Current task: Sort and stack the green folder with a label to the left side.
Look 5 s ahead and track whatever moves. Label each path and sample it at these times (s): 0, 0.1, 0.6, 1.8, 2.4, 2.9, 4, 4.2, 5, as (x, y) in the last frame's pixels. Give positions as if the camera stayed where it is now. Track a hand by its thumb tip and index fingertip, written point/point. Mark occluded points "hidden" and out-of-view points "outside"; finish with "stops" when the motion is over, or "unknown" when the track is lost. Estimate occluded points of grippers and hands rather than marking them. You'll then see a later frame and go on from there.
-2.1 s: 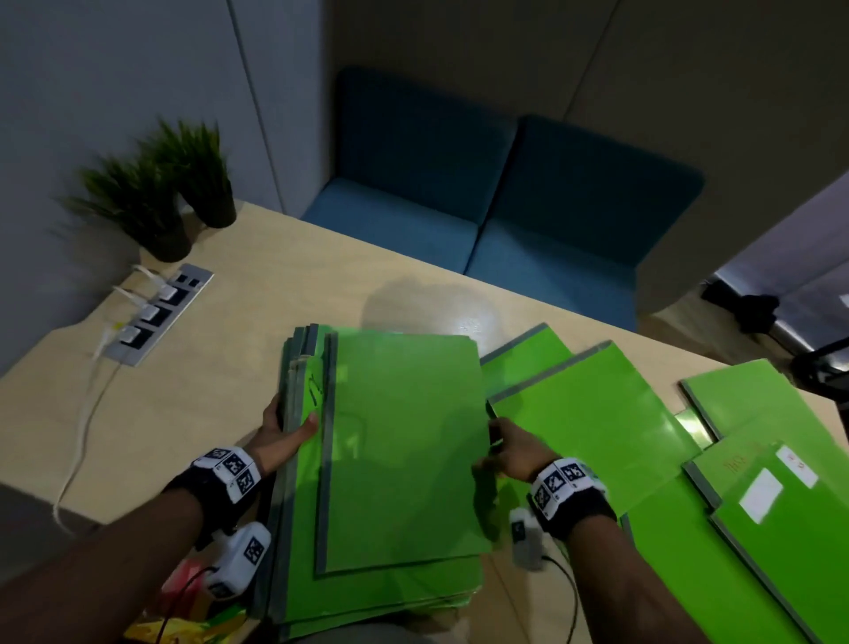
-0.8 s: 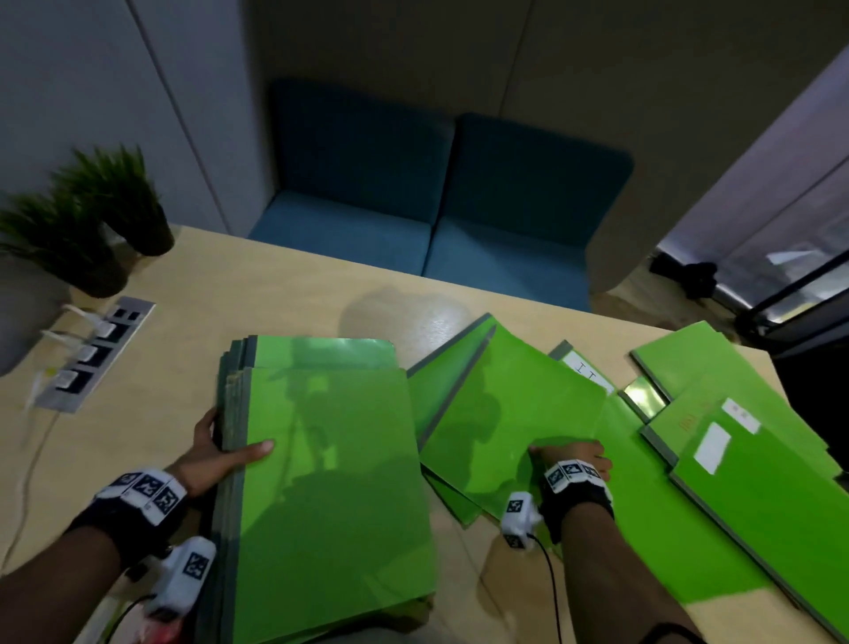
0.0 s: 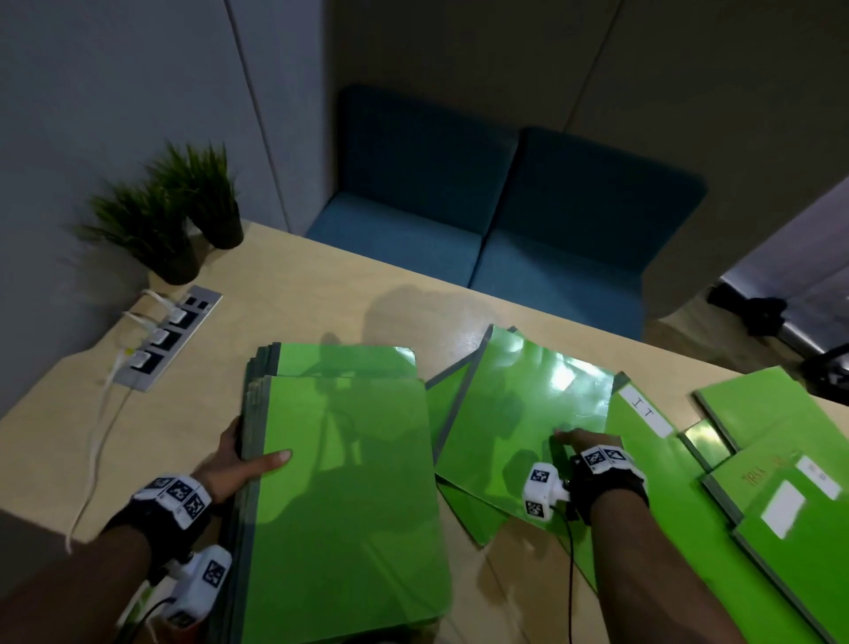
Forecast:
thick stack of green folders: (337, 494) (337, 493) (339, 496) (381, 489) (416, 493) stops
plain green folder: (525, 425) (525, 423) (542, 272) (386, 489) (426, 498) (429, 498) (429, 496) (422, 501) hidden
plain green folder: (451, 412) (451, 412) (499, 415) hidden hidden hidden hidden hidden hidden
green folder labelled SECURITY: (703, 551) (703, 551) (703, 551) (703, 551) (687, 541) (602, 495) (636, 347) (628, 288) (441, 472)
left hand: (285, 458)/(239, 416) (286, 457)/(238, 416) (288, 454)/(240, 414) (344, 469)/(302, 407) (383, 465)/(340, 403) (384, 472)/(342, 404) (396, 465)/(344, 404) (384, 467)/(335, 406) (369, 448)/(333, 408)
right hand: (565, 454)/(566, 430) (560, 447)/(578, 439) (603, 275)/(639, 242) (446, 387)/(470, 385) (568, 472)/(593, 460) (625, 480)/(652, 518) (699, 348)/(752, 319) (693, 304)/(754, 269) (478, 394)/(499, 365)

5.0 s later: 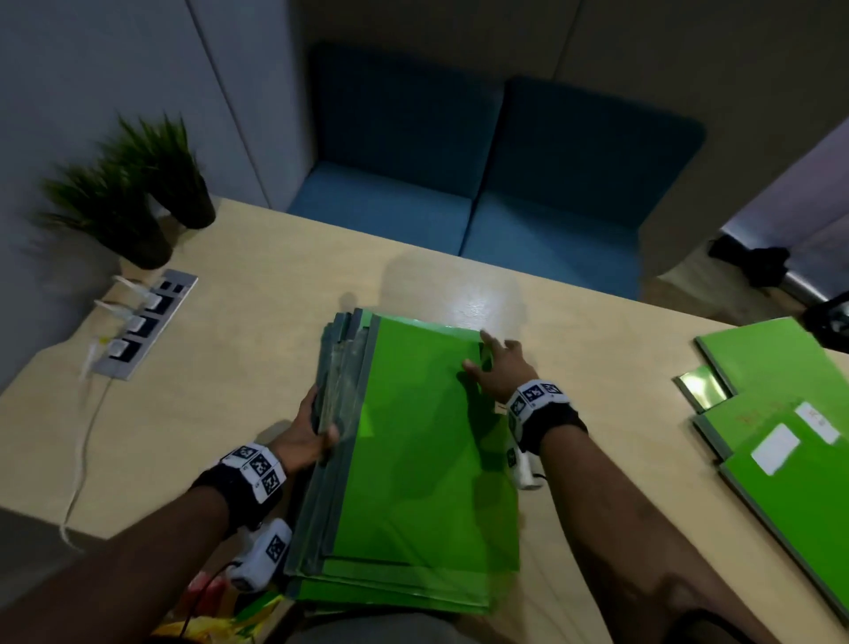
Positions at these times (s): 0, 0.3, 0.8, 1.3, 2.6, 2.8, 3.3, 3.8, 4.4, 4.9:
thick stack of green folders: (405, 462) (401, 461) (431, 456) (450, 463) (440, 456) (447, 461) (450, 458) (448, 459) (447, 465) (464, 451)
green folder labelled SECURITY: (424, 445) (408, 468) (458, 471) (499, 477) (489, 474) (498, 477) (501, 474) (493, 474) (478, 489) hidden
green folder with two white labels: (800, 494) (800, 494) outside (736, 466) (651, 487) (651, 487) (651, 487) hidden hidden hidden
green folder marked TASK List: (753, 418) (753, 418) (753, 418) (753, 418) (748, 440) (820, 416) (625, 474) (614, 492) (578, 363) (472, 465)
left hand: (348, 425)/(318, 386) (359, 437)/(316, 384) (395, 426)/(350, 365) (418, 437)/(371, 374) (418, 430)/(373, 374) (425, 435)/(374, 375) (420, 440)/(372, 374) (414, 441)/(367, 377) (411, 438)/(363, 377) (427, 431)/(372, 376)
right hand: (464, 363)/(486, 333) (460, 364)/(473, 356) (712, 465)/(738, 449) (677, 451)/(691, 424) (775, 454)/(801, 444) outside (705, 449)/(722, 432) (667, 437)/(689, 444) (683, 341)/(685, 336) (527, 399)/(572, 357)

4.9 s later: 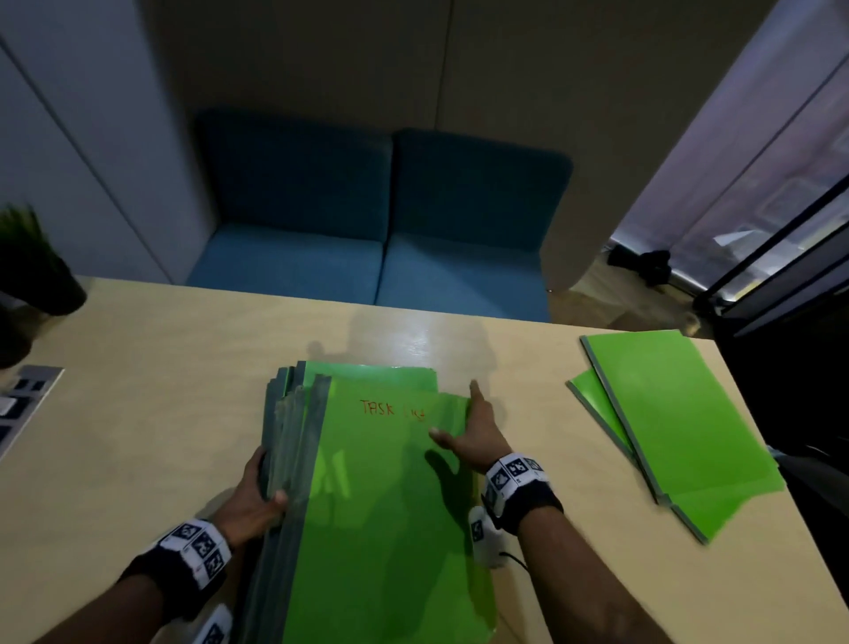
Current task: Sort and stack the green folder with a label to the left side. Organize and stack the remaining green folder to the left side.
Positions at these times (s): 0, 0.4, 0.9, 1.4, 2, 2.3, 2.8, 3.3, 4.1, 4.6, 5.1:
plain green folder: (677, 414) (677, 414) (661, 422) (600, 431) (516, 448) (531, 459) (576, 457) (617, 474) (613, 455) (591, 475) (553, 470)
green folder labelled H.R: hidden hidden hidden hidden (648, 448) (650, 448) (671, 443) (601, 441) (577, 430) (559, 442) (530, 442)
right hand: (430, 438)/(471, 387) (465, 414)/(476, 391) (584, 471)/(613, 458) (608, 490)/(661, 473) (574, 487)/(623, 468) (592, 492)/(602, 491) (600, 495)/(668, 491) (635, 526)/(688, 515) (630, 470)/(673, 478) (611, 470)/(633, 474) (585, 473)/(602, 471)

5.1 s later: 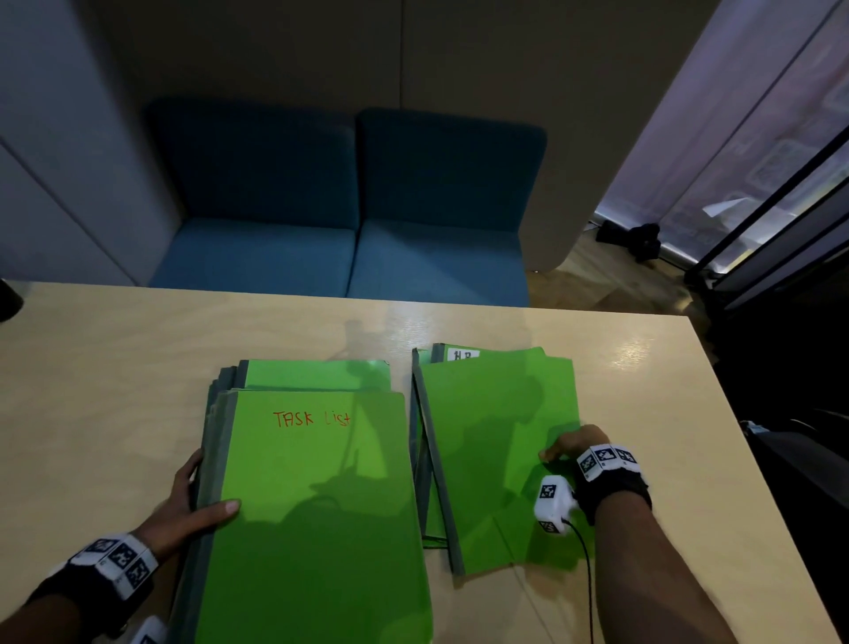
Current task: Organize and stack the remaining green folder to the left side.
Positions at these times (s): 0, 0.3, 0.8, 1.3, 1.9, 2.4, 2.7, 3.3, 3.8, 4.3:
thick stack of green folders: (308, 507) (307, 506) (306, 520) (301, 525) (315, 497) (295, 497) (289, 491) (299, 498) (286, 403) (231, 433)
plain green folder: (504, 462) (482, 447) (519, 324) (337, 524) (341, 498) (314, 503) (306, 500) (313, 510) (291, 469) (248, 518)
green folder labelled H.R: (488, 432) (469, 430) (495, 295) (313, 502) (310, 489) hidden hidden hidden hidden hidden
left hand: (237, 519)/(207, 450) (237, 522)/(207, 451) (230, 516)/(203, 449) (221, 512)/(199, 450) (220, 461)/(205, 444) (235, 496)/(204, 445) (240, 515)/(202, 454) (227, 534)/(198, 454) (195, 519)/(185, 411) (175, 502)/(74, 395)
right hand: (544, 462)/(561, 460) (519, 416)/(536, 423) (574, 312)/(593, 296) (392, 458)/(411, 474) (373, 403)/(394, 383) (257, 410)/(272, 373) (210, 430)/(242, 398) (358, 422)/(377, 435) (360, 368)/(375, 334) (383, 335)/(357, 331)

